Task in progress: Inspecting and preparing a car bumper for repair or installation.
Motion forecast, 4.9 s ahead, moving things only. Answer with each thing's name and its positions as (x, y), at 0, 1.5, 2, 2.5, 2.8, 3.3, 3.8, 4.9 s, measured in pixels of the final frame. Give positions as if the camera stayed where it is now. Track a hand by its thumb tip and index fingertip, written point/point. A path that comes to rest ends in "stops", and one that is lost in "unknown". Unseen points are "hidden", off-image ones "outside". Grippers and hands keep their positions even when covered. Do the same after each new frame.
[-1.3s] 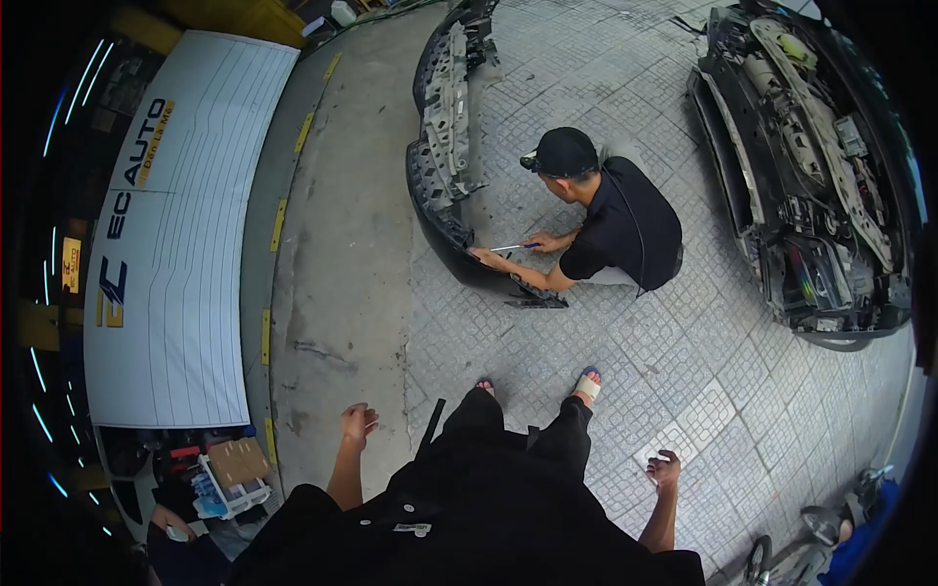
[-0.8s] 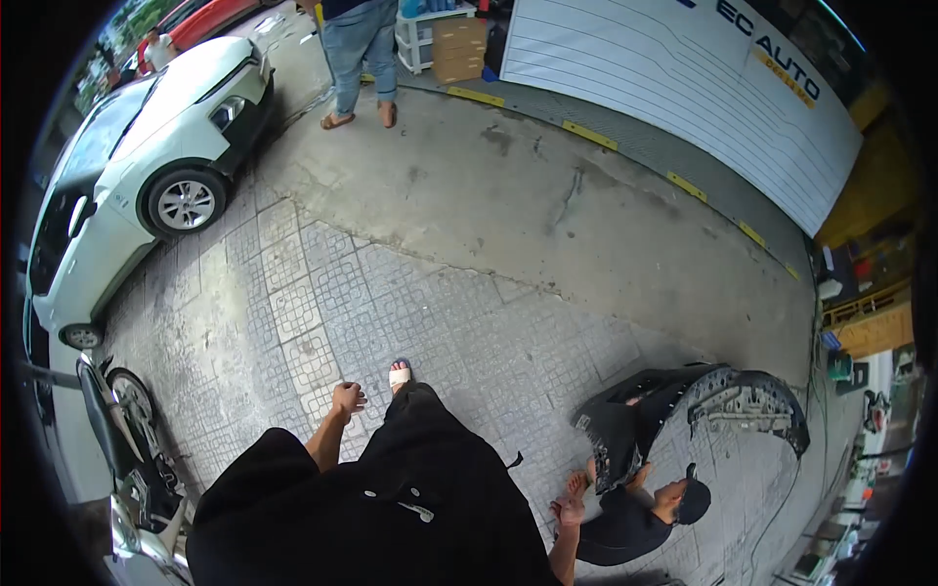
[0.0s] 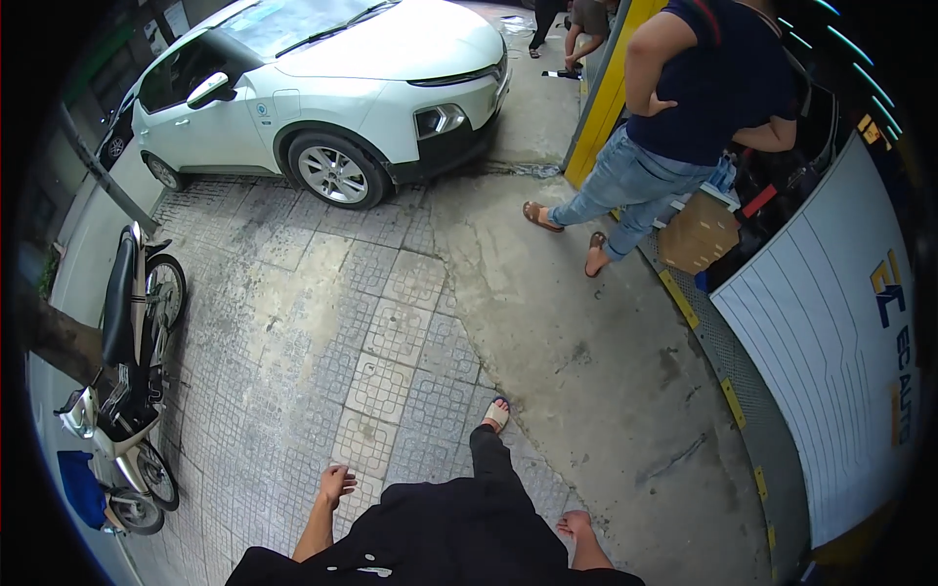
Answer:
left hand: (345, 468)/(349, 469) (492, 69)/(492, 75) (520, 48)/(521, 53) (518, 33)/(517, 38) (524, 40)/(524, 44) (530, 39)/(530, 42) (517, 20)/(518, 23) (484, 12)/(484, 14)
right hand: (562, 516)/(559, 515) (553, 135)/(554, 141) (540, 61)/(540, 67) (570, 9)/(565, 10) (575, 6)/(570, 6) (574, 15)/(571, 18) (552, 20)/(552, 22) outside

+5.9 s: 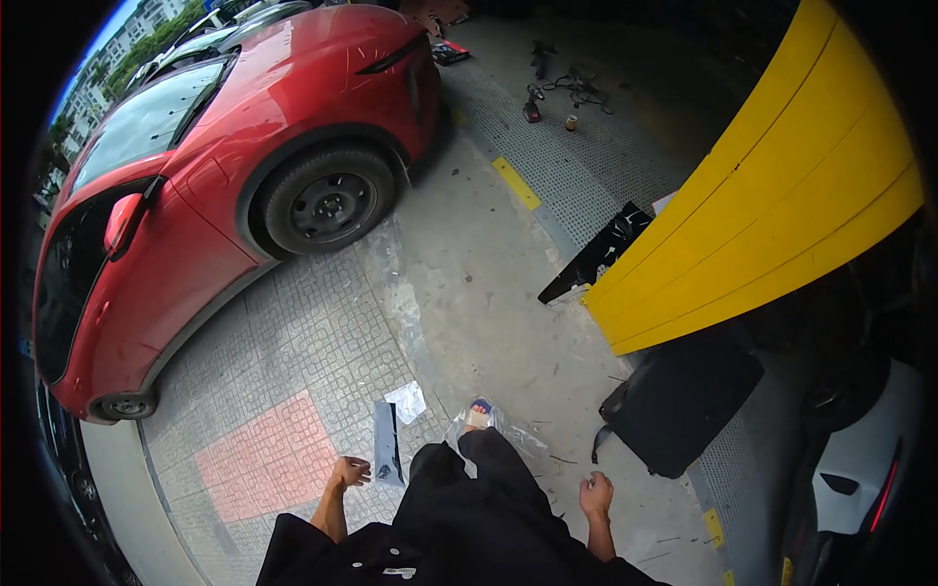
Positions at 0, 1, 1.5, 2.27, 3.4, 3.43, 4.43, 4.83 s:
cordless impact driver: (532, 108) (532, 108) (532, 108) (557, 67) hidden hidden outside outside
left hand: (358, 458)/(359, 459) (447, 122)/(447, 127) (434, 122)/(431, 129) (453, 31)/(453, 37) outside outside outside outside
right hand: (584, 489)/(591, 480) (682, 254)/(696, 253) (561, 126)/(569, 126) (555, 70)/(561, 72) outside/(528, 1) outside/(530, 1) outside outside/(650, 1)

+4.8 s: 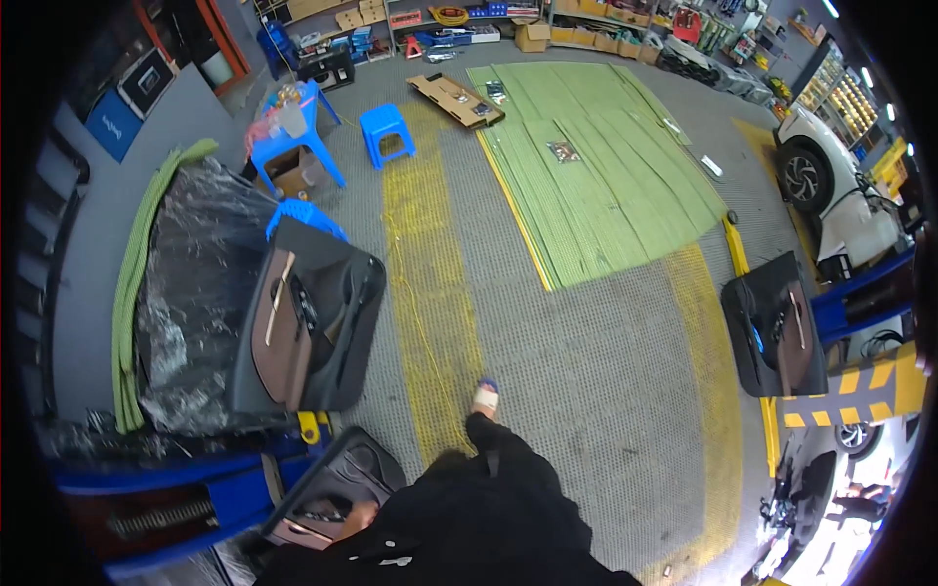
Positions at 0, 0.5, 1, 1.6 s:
cordless impact driver: (586, 494) (581, 291) (525, 143) (481, 57)
left hand: (367, 491)/(369, 497) (373, 310)/(377, 315) (351, 169)/(356, 172) (372, 113)/(373, 121)
right hand: (557, 519)/(577, 513) (575, 321)/(602, 310) (521, 170)/(538, 166) (492, 63)/(495, 61)

